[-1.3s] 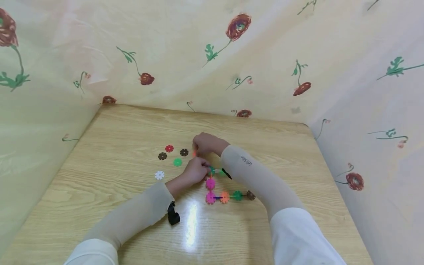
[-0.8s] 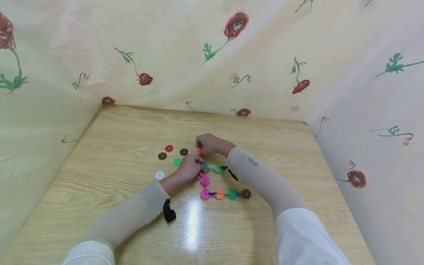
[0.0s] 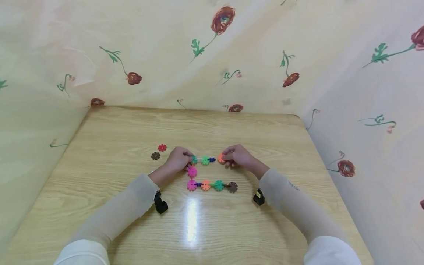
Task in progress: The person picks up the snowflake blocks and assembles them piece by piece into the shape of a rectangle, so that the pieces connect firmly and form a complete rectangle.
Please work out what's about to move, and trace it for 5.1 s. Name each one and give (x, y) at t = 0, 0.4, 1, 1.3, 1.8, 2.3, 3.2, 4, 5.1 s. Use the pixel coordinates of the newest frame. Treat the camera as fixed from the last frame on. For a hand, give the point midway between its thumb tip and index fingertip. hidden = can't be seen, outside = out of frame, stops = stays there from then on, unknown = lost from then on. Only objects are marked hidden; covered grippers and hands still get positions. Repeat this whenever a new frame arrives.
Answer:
multicolored snowflake block assembly: (206, 174) (207, 174) (207, 174) (208, 175) (208, 175) (208, 175) (212, 186) (211, 195) (213, 195)
orange snowflake block: (221, 158) (221, 160) (219, 160) (219, 161) (218, 160) (218, 160) (202, 167) (196, 177) (203, 176)
dark brown snowflake block: (177, 151) (177, 151) (177, 151) (177, 151) (177, 151) (177, 151) (177, 151) (176, 150) (202, 160)
left hand: (200, 159) (200, 158) (202, 158) (202, 158) (203, 158) (202, 159) (199, 191) (196, 179) (208, 177)
right hand: (229, 157) (228, 158) (226, 158) (226, 159) (226, 159) (225, 157) (238, 140) (182, 148) (210, 162)

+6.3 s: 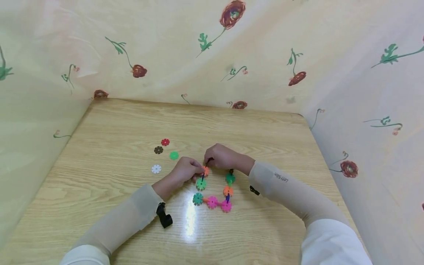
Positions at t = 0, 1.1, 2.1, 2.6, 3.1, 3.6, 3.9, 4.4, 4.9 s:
light green snowflake block: (174, 155) (174, 155) (196, 142) (210, 157) (206, 160) (204, 161) (204, 159) hidden hidden
right hand: (213, 164) (210, 161) (201, 142) (217, 155) (211, 157) (209, 159) (206, 153) (174, 141) (182, 147)

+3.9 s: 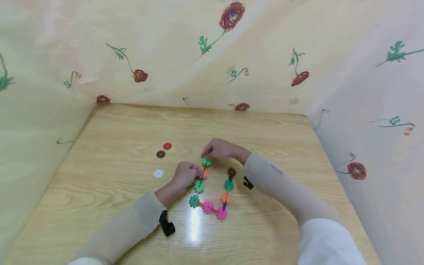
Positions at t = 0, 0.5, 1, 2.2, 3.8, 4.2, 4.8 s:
red snowflake block: (168, 146) (166, 146) (175, 147) (218, 162) hidden hidden hidden
brown snowflake block: (160, 154) (160, 154) (160, 154) (160, 154) (160, 154) (159, 154) (164, 141)
left hand: (208, 173) (211, 173) (210, 174) (215, 160) (215, 159) (201, 164) (214, 157)
right hand: (208, 156) (176, 145) (184, 150) (224, 164) (184, 142) (170, 152) (173, 145)

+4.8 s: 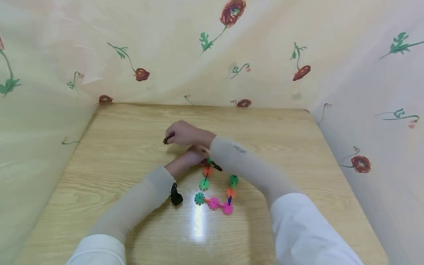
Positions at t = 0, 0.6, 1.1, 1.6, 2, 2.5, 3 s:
brown snowflake block: (167, 139) (230, 161) (226, 164) (225, 162) (224, 163) (223, 163) hidden
right hand: (177, 143) (235, 156) (233, 161) stops

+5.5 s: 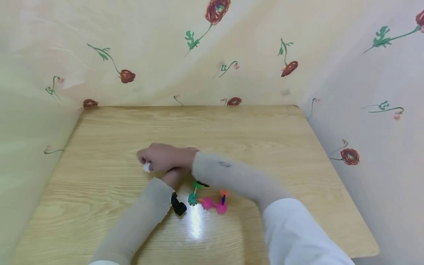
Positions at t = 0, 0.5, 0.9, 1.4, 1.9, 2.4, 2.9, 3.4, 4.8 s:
white snowflake block: (147, 167) (225, 154) (222, 159) stops
right hand: (157, 165) (231, 154) (231, 160) (231, 161) (229, 164) (228, 163) (227, 164) (227, 164) (227, 159)

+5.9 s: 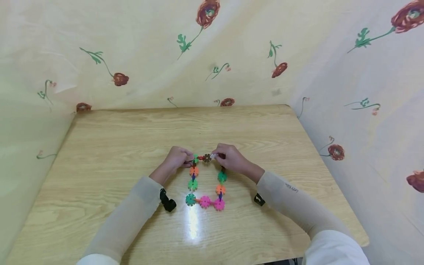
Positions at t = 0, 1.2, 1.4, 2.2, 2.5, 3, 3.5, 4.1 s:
light green snowflake block: (196, 158) (196, 158) (194, 159) (189, 165) stops
red snowflake block: (201, 158) (201, 157) (199, 159) (195, 159) stops
brown snowflake block: (207, 158) (206, 157) (205, 158) (200, 158) (198, 157) stops
white snowflake block: (213, 156) (211, 155) (210, 157) (205, 155) stops
right hand: (219, 157) (218, 157) (217, 158) (211, 157) stops

